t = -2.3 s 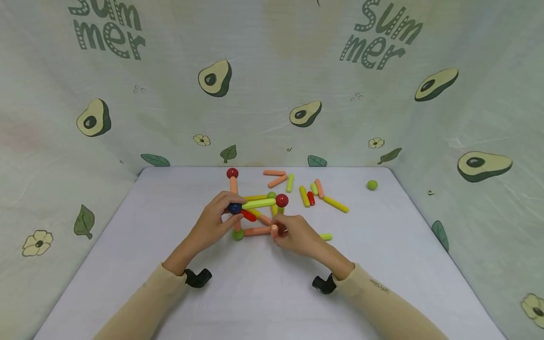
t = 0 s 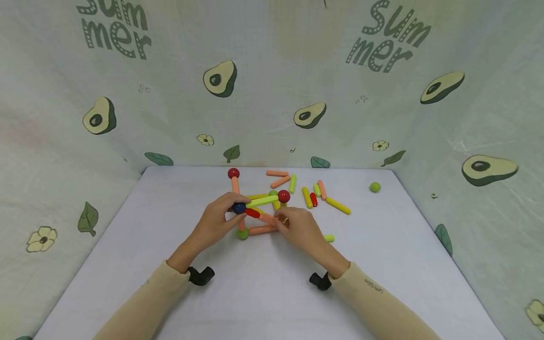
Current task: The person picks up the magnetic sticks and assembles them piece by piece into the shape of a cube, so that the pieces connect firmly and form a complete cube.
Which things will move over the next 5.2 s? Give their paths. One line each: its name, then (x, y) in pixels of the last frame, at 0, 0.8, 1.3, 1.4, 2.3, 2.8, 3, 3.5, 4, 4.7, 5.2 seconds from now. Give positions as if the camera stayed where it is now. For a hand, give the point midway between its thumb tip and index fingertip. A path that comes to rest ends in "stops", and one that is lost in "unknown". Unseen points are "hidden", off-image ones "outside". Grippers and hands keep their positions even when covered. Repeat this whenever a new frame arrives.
medium peach magnetic stick: (269, 219) (260, 217) (259, 216) (259, 216) (250, 227) (245, 225) (244, 225) hidden hidden hidden hidden
long yellow magnetic stick: (338, 206) (338, 206) (338, 206) (338, 206) (338, 206) (338, 206) (338, 206) (338, 206) (338, 206) (334, 213) (323, 210)
left hand: (247, 211) (237, 197) (256, 207) (257, 207) (253, 208) (257, 224) (256, 224) (244, 219) stops
right hand: (277, 221) (274, 211) (282, 205) (285, 203) (286, 220) (288, 231) (287, 232) (285, 236) (326, 208) (337, 213) (327, 214)

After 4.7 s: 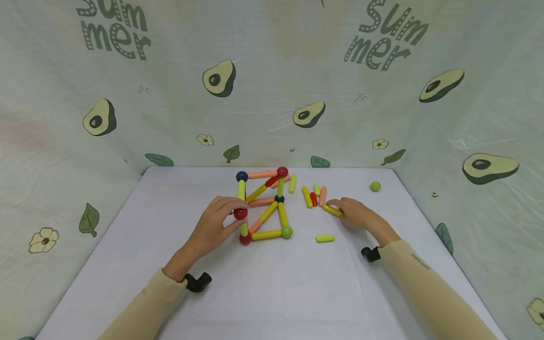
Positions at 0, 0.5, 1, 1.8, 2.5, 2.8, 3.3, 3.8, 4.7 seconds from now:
long yellow magnetic stick: (334, 212) (323, 209) (278, 210) (262, 211) (266, 209) (267, 208) (266, 208) (268, 208) (263, 210)
green magnetic ball: (375, 187) (375, 187) (375, 187) (375, 187) (375, 187) (375, 187) (365, 192) (316, 198) (289, 208)
left hand: (245, 218) (246, 216) (249, 216) (254, 214) (254, 215) (254, 215) (255, 214) (256, 214) (269, 212)
right hand: (337, 212) (327, 213) (284, 214) (269, 213) (364, 186) (380, 189) (369, 192) (319, 200) (290, 211)

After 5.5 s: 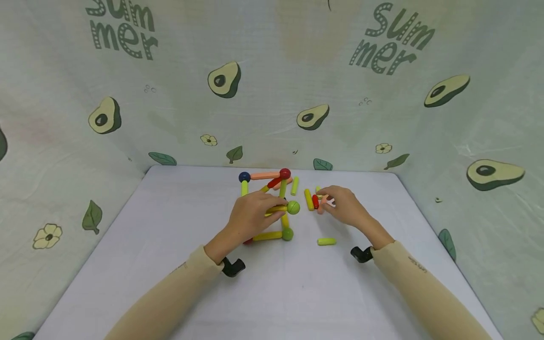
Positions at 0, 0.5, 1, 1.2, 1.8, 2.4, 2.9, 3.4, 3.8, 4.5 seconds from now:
long yellow magnetic stick: (275, 209) (275, 209) (275, 209) (275, 209) (276, 208) (273, 209) (267, 209) (266, 202) stops
green magnetic ball: (293, 208) (294, 207) (294, 209) (294, 208) (295, 206) (293, 209) (291, 207) (288, 199) stops
short peach magnetic stick: (322, 205) (322, 209) (321, 219) (313, 219) (297, 223) (291, 223) (291, 223) (289, 214) stops
left hand: (287, 211) (287, 211) (288, 212) (288, 212) (288, 210) (285, 212) (251, 217) stops
right hand: (321, 202) (327, 210) (322, 222) (312, 225) (297, 225) (293, 226) (292, 226) (289, 218) (303, 207) (317, 207)

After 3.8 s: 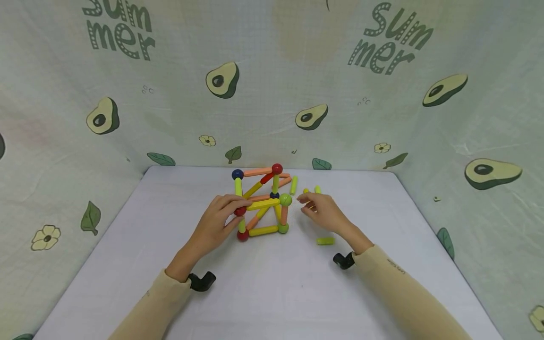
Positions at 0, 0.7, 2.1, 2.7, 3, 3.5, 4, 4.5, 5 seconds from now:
short red magnetic stick: (314, 202) (315, 203) (254, 218) stops
medium yellow magnetic stick: (306, 192) (306, 192) (306, 192) (306, 192) (306, 192) (306, 192) (306, 192) (307, 200) (307, 217)
right hand: (301, 207) (315, 208) (256, 222) (253, 221) (262, 224) (317, 231) (321, 220) (311, 202) (314, 221)

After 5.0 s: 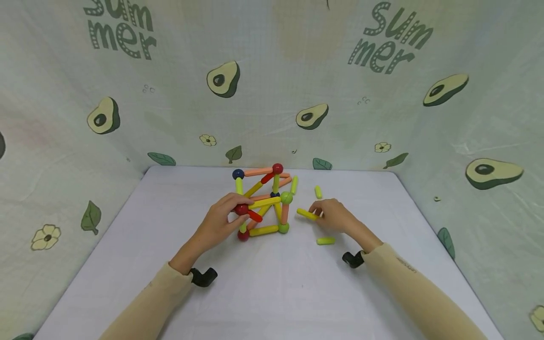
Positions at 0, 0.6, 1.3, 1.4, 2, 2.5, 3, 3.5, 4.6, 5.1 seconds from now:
long yellow magnetic stick: (264, 202) (264, 202) (264, 202) (264, 202) (264, 202) (264, 202) (258, 202) (259, 205) hidden (231, 195)
green magnetic ball: (286, 197) (286, 197) (286, 197) (286, 197) (285, 195) (285, 195) (280, 204) (272, 208) (260, 216) (241, 216)
short peach magnetic stick: (285, 213) (285, 213) (285, 213) (285, 213) (284, 206) (285, 213) (279, 218) (271, 223) (262, 231) (244, 234)
medium yellow magnetic stick: (309, 214) (278, 229) (271, 224) (270, 223) (269, 221) (271, 221) (265, 222) (259, 227) (248, 222) (235, 223)
left hand: (250, 213) (251, 212) (251, 213) (250, 213) (250, 213) (250, 213) (243, 206) (258, 211) (261, 222) (245, 221)
right hand: (314, 220) (282, 234) (274, 229) (273, 229) (275, 225) (286, 219) (281, 228) (271, 232) (282, 206) (285, 224)

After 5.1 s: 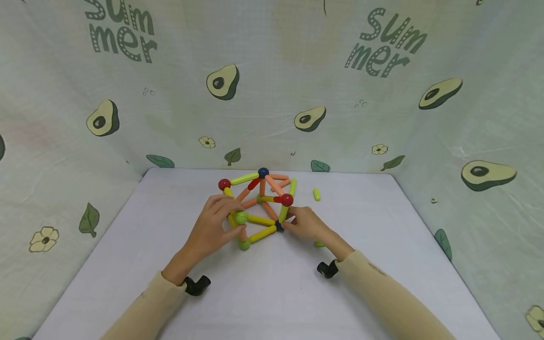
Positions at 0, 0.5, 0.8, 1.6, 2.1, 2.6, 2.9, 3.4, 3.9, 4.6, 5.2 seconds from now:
green magnetic ball: (240, 217) (234, 216) (232, 214) (231, 210) stops
short peach magnetic stick: (243, 234) (235, 227) stops
long lime magnetic stick: (292, 188) (292, 188) (292, 188) (292, 188) (296, 198) (302, 188) (282, 193) (255, 207) stops
left hand: (244, 222) (238, 219) (236, 217) (234, 213) (235, 213) (236, 213) (237, 212) (238, 212) (240, 213) stops
right hand: (283, 226) (293, 228) (315, 220) (297, 189) (298, 202) (301, 193) (278, 196) (248, 212) (246, 212) (308, 209) (324, 245)

